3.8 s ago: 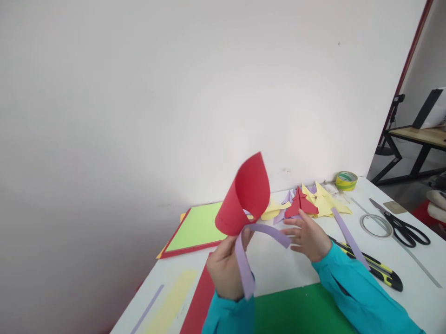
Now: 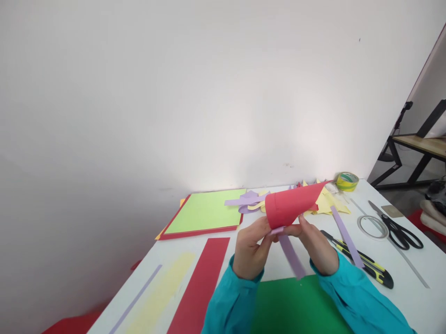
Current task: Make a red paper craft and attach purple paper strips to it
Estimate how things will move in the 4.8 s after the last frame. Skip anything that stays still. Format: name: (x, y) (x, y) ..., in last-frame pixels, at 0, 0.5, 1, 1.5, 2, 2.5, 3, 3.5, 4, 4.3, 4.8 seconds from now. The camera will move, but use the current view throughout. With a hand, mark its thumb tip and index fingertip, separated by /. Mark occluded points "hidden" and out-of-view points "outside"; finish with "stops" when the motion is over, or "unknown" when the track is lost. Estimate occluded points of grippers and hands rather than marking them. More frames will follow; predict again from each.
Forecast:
red paper cone with purple strip: (290, 207) (289, 207) (288, 206) (298, 212) (260, 201) (290, 208) (289, 210) (265, 199) (293, 211) (303, 221) (299, 221)
right hand: (298, 216)/(274, 236) (288, 211)/(271, 246) unknown

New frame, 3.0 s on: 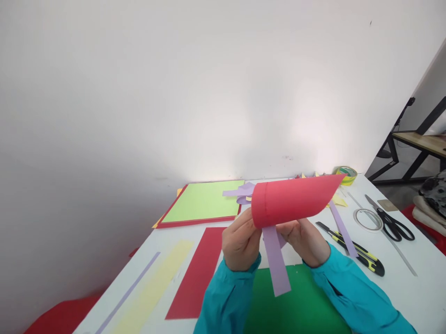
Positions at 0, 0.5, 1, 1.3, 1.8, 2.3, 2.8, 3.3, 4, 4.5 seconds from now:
red paper cone with purple strip: (290, 201) (266, 189) (294, 202) (304, 212) (300, 211) (271, 194) (290, 203) (299, 208) (293, 213) (291, 208)
left hand: (263, 221)/(275, 217) (258, 217)/(260, 206) (271, 222)/(284, 210) (268, 225)/(283, 217) (265, 224)/(278, 216) (255, 221)/(253, 208) (275, 227)/(285, 217) (273, 226)/(288, 220) (261, 230)/(269, 224) unknown
right hand: (294, 205)/(263, 230) (306, 199)/(285, 227) (297, 216)/(273, 221) (295, 209)/(267, 211) (284, 227)/(264, 257) (309, 309)/outside (293, 235)/(270, 242) (292, 224)/(268, 238) (282, 236)/(261, 260) (290, 225)/(280, 231)

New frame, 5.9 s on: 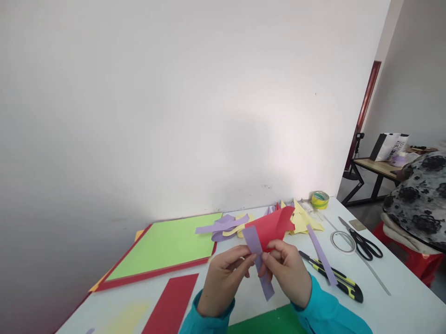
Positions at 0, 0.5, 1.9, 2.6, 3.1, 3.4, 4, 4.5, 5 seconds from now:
red paper cone with purple strip: (268, 231) (265, 229) (267, 223) (262, 229) (251, 214) (247, 210) (267, 245) (238, 224) (270, 216)
left hand: (257, 256)/(257, 265) (259, 257)/(260, 266) (254, 257)/(257, 259) (251, 251)/(253, 273) (245, 244)/(252, 253) (243, 243)/(251, 246) (254, 251)/(261, 240) (261, 251)/(265, 243) (231, 243)/(226, 242)
right hand: (260, 251)/(261, 253) (263, 248)/(260, 255) (271, 249)/(257, 254) (268, 254)/(255, 260) (267, 255)/(258, 237) (265, 261)/(258, 240) (272, 240)/(264, 253) (270, 239)/(267, 252) (285, 227)/(284, 238)

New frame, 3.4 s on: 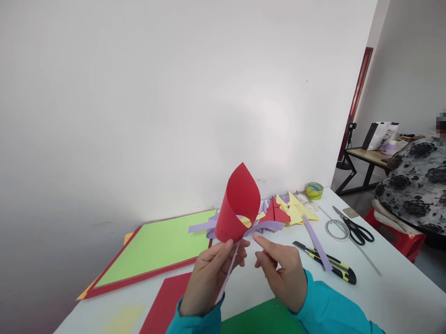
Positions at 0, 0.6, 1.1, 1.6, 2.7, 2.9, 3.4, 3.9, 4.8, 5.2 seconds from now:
red paper cone with purple strip: (238, 206) (261, 240) (230, 221) (264, 210) (241, 247) (235, 247) (236, 242) (232, 239) (201, 249) (217, 242)
left hand: (236, 240)/(245, 242) (248, 247)/(255, 235) (256, 246)/(259, 238) (223, 240)/(218, 239) (245, 241)/(223, 253) (238, 240)/(219, 253) (244, 241)/(223, 251) (246, 243)/(227, 256) (218, 262)/(206, 296) (225, 257)/(209, 280)
right hand: (260, 256)/(252, 236) (266, 235)/(259, 248) (264, 234)/(262, 247) (279, 220)/(278, 232) (266, 234)/(260, 242) (261, 239)/(257, 247) (258, 239)/(256, 243) (256, 243)/(241, 257) (263, 229)/(243, 258) (267, 235)/(251, 262)

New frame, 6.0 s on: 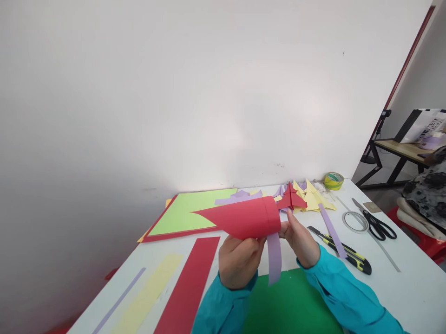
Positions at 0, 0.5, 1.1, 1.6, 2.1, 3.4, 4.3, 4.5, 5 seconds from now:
red paper cone with purple strip: (245, 219) (246, 214) (251, 213) (239, 213) (251, 214) (239, 213) (240, 216) (235, 216) (251, 212)
left hand: (262, 232)/(255, 260) (254, 231)/(240, 254) (260, 228)/(251, 251) (247, 229)/(236, 253) (258, 228)/(248, 248) (250, 228)/(235, 242) (250, 233)/(241, 255) (245, 233)/(232, 255) (261, 229)/(249, 250)
right hand: (289, 207)/(262, 229) (297, 206)/(282, 222) (288, 214)/(262, 234) (293, 201)/(271, 221) (291, 221)/(267, 236) (289, 211)/(276, 232) (282, 210)/(262, 236) (287, 206)/(269, 232) (290, 215)/(262, 238)

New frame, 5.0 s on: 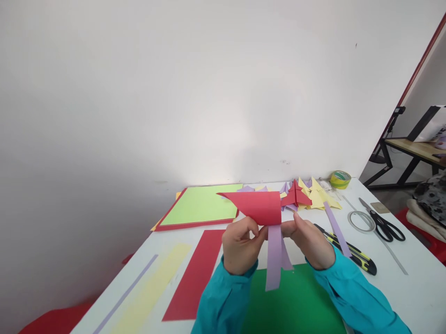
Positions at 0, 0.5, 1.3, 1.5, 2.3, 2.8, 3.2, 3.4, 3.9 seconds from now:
red paper cone with purple strip: (256, 207) (243, 207) (257, 210) (258, 213) (249, 206) (253, 208) (251, 208) stops
left hand: (265, 224)/(254, 243) (252, 225)/(237, 241) (266, 227)/(254, 249) (268, 228)/(257, 252) (261, 224)/(240, 237) (264, 222)/(250, 237) (262, 221)/(248, 237) stops
right hand: (294, 211)/(266, 232) (298, 201)/(277, 220) (289, 207)/(266, 232) (288, 208)/(268, 229) (300, 200)/(284, 238) (291, 212)/(262, 235) (289, 215)/(260, 233) (289, 216)/(260, 233) (287, 211)/(261, 235)

